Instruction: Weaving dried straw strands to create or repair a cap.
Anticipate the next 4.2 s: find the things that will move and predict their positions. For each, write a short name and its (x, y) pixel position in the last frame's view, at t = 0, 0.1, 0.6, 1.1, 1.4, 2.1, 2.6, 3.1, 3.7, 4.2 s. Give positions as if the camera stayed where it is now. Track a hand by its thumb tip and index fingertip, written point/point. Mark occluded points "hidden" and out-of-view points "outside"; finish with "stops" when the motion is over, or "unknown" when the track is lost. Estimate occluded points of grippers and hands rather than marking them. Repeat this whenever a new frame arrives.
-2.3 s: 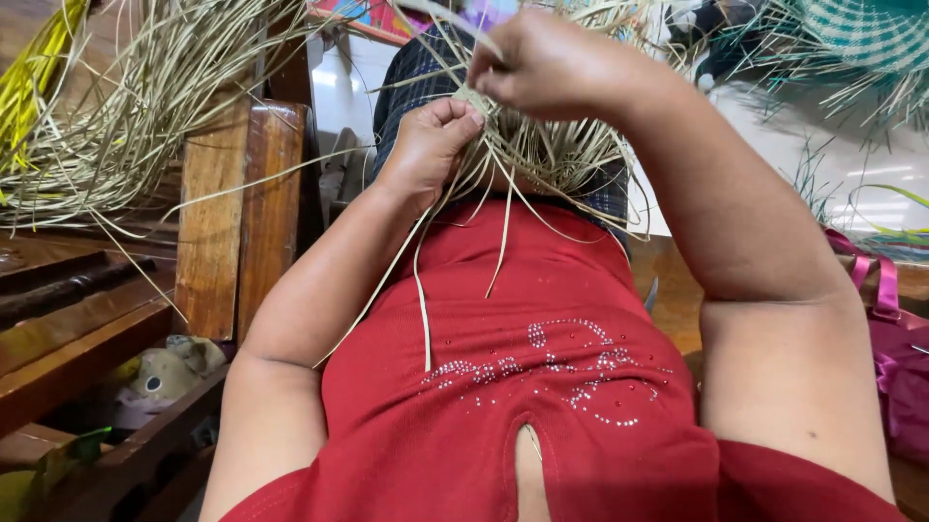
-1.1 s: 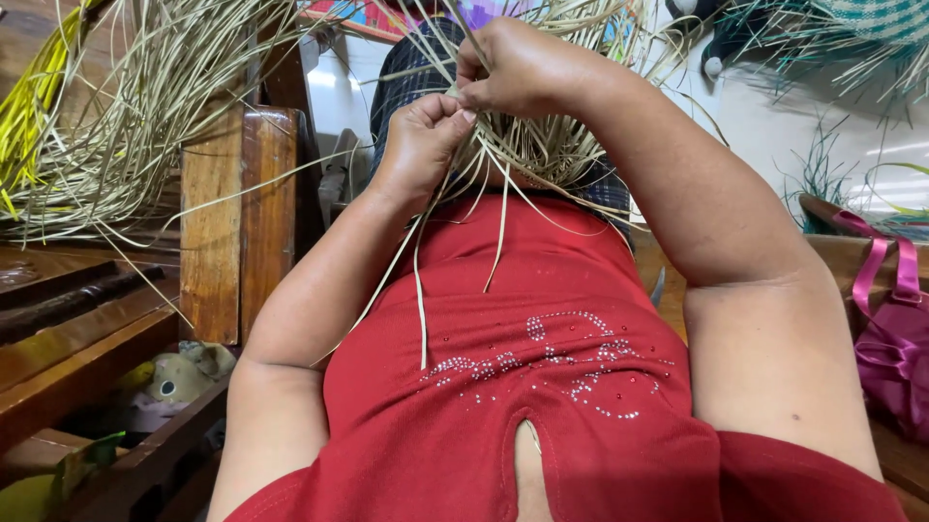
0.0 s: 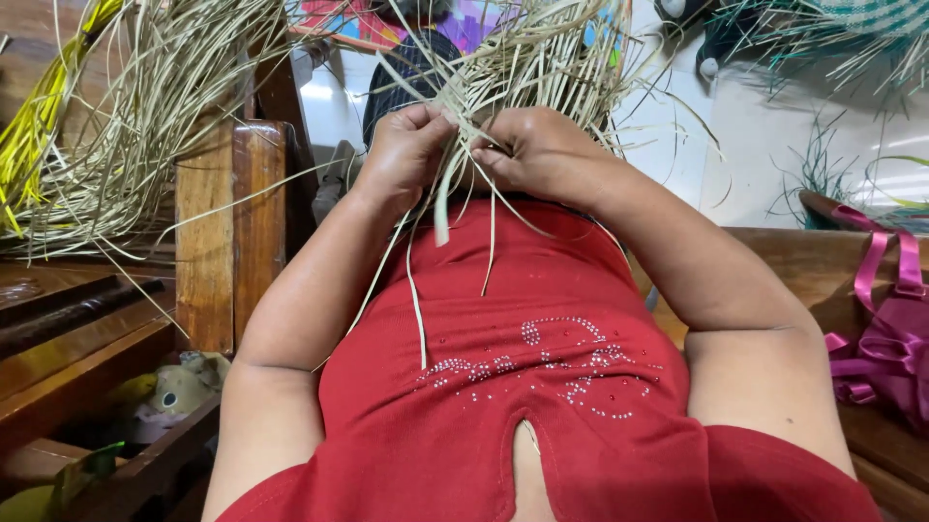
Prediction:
partly woven straw cap: (520, 90) (521, 90) (503, 120) (511, 123) (515, 119) (507, 123) (513, 122) (524, 81) (527, 91) (533, 103)
right hand: (482, 151)/(484, 158) (484, 153)/(482, 158) (484, 106)/(492, 110) (457, 86)/(465, 78) (457, 97)/(463, 90) (460, 94)/(464, 115) (449, 91)/(445, 97) (494, 142)/(489, 147) unknown

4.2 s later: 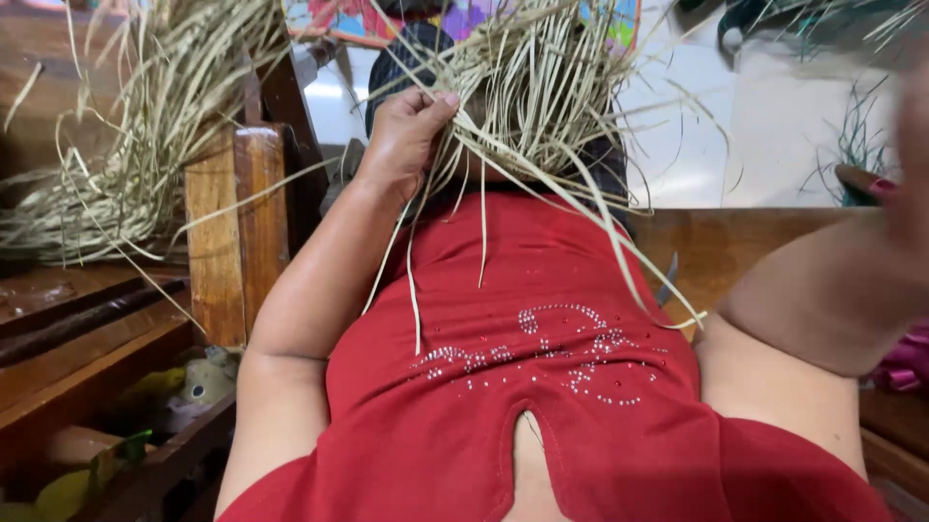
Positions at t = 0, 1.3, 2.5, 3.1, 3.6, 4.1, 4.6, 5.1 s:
partly woven straw cap: (523, 93) (509, 84) (493, 87) (501, 88) (498, 93) (491, 105) stops
left hand: (456, 98)/(451, 102) outside/(271, 13) (446, 101)/(438, 127) (446, 107)/(445, 118) (450, 107)/(438, 124) (451, 103)/(435, 106) (458, 99)/(446, 108) (452, 102)/(447, 101)
right hand: (786, 122)/(722, 88) (499, 151)/(475, 129) (461, 148)/(458, 121) (475, 150)/(456, 123) (491, 128)/(459, 109) (469, 101)/(416, 94) (460, 91)/(439, 93) (464, 94)/(438, 101)

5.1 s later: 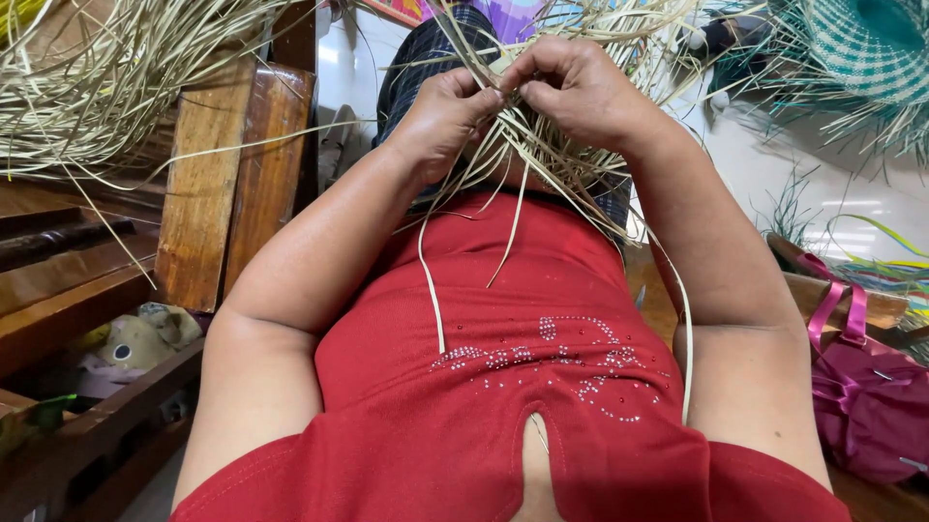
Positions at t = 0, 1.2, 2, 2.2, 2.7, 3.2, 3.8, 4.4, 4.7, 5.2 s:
partly woven straw cap: (549, 113) (560, 92) (565, 105) (563, 108) (558, 109) (559, 88) (556, 85) (558, 102) (554, 108) (547, 111)
left hand: (506, 94)/(502, 92) (502, 98)/(474, 111) (510, 100)/(488, 118) (495, 117)/(487, 123) (488, 124)/(487, 128) (494, 114)/(491, 123) (493, 113)/(492, 123) (495, 108)/(498, 120) (493, 109)/(483, 122) (493, 110)/(476, 121)
right hand: (530, 89)/(503, 89) (501, 111)/(469, 98) (439, 232)/(425, 226) (439, 231)/(432, 229) (412, 283)/(388, 277) (518, 152)/(539, 152) (527, 136)/(521, 139) (491, 89)/(466, 78) (521, 52)/(495, 50) (487, 96)/(495, 101)

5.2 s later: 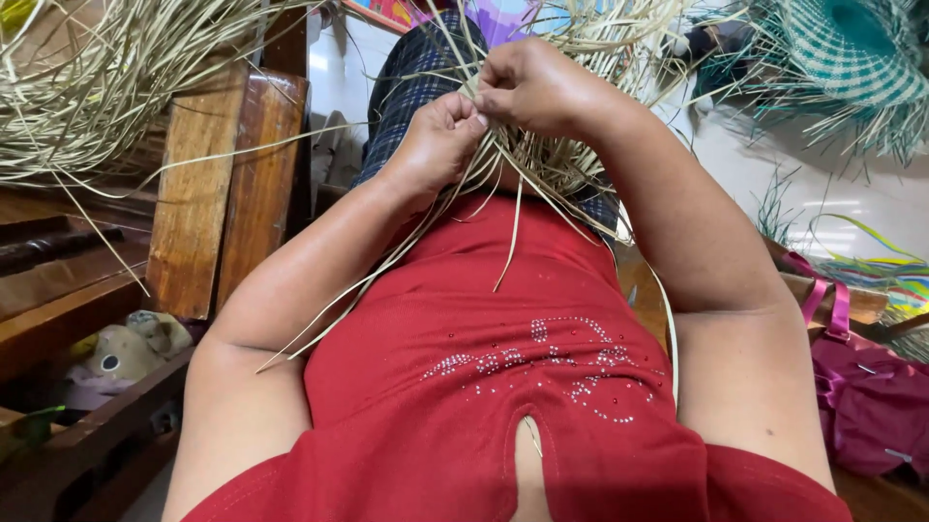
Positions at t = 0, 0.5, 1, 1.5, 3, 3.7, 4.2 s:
partly woven straw cap: (540, 116) (550, 91) (549, 98) (554, 93) (548, 100) (554, 101) (545, 87)
left hand: (487, 115)/(471, 127) (489, 115)/(482, 122) (486, 127)/(486, 130) (488, 131)/(488, 132) (485, 120)/(490, 123) stops
right hand: (480, 102)/(489, 106) (509, 129)/(512, 136) (506, 168)/(490, 151) (497, 165)/(483, 150) (642, 106)/(641, 116) (670, 135)/(669, 125) (542, 146)/(533, 139)

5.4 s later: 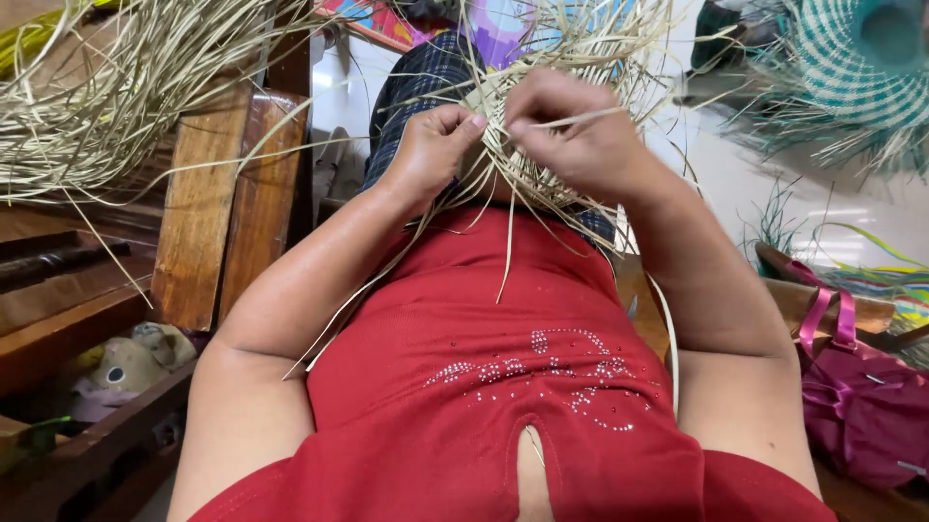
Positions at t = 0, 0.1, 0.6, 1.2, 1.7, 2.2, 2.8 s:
partly woven straw cap: (549, 107) (536, 124) (544, 101) (546, 96) (547, 98) (543, 113) (542, 119)
left hand: (484, 118)/(483, 135) (486, 117)/(481, 138) (490, 111)/(479, 135) (491, 113)/(478, 133) (491, 113)/(479, 133) (492, 116)/(493, 132) (487, 113)/(483, 111)
right hand: (511, 125)/(509, 133) (540, 88)/(544, 94) (503, 149)/(512, 149) (496, 135)/(514, 157) (497, 127)/(518, 161) (483, 106)/(487, 114) (487, 92)/(481, 95)

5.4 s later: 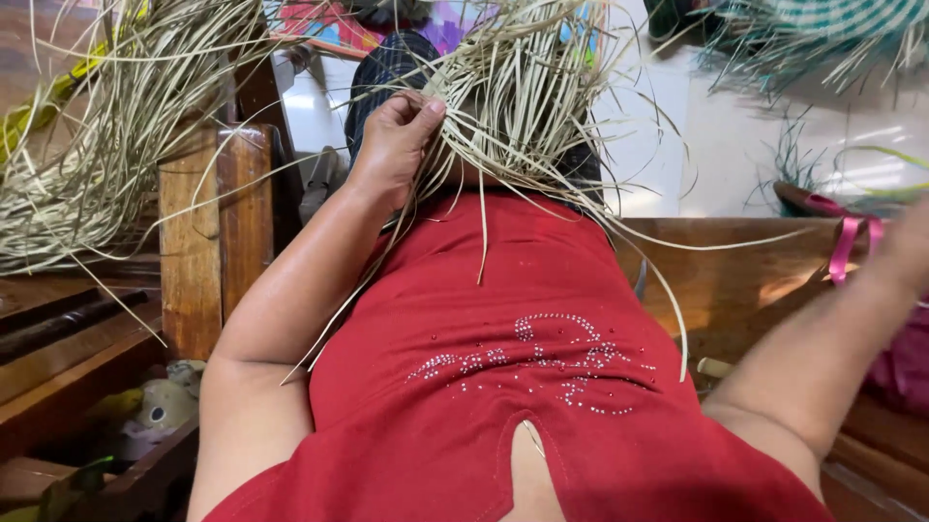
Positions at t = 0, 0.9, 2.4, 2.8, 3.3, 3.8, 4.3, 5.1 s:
partly woven straw cap: (511, 99) (496, 83) (504, 104) (522, 108) (536, 112) (552, 115) (535, 118) (528, 128)
left hand: (441, 103)/(432, 112) (435, 103)/(435, 122) (431, 103)/(429, 125) (428, 129)/(414, 128) (553, 204)/(560, 196) (519, 197)/(527, 195) (506, 188)/(512, 191) (559, 237)/(584, 202)
right hand: outside/(910, 200) (457, 157)/(472, 148) (557, 156)/(551, 155) (631, 196)/(629, 193) (603, 201)/(596, 196) (655, 185)/(646, 186) (665, 184)/(659, 184) (786, 100)/(766, 103)

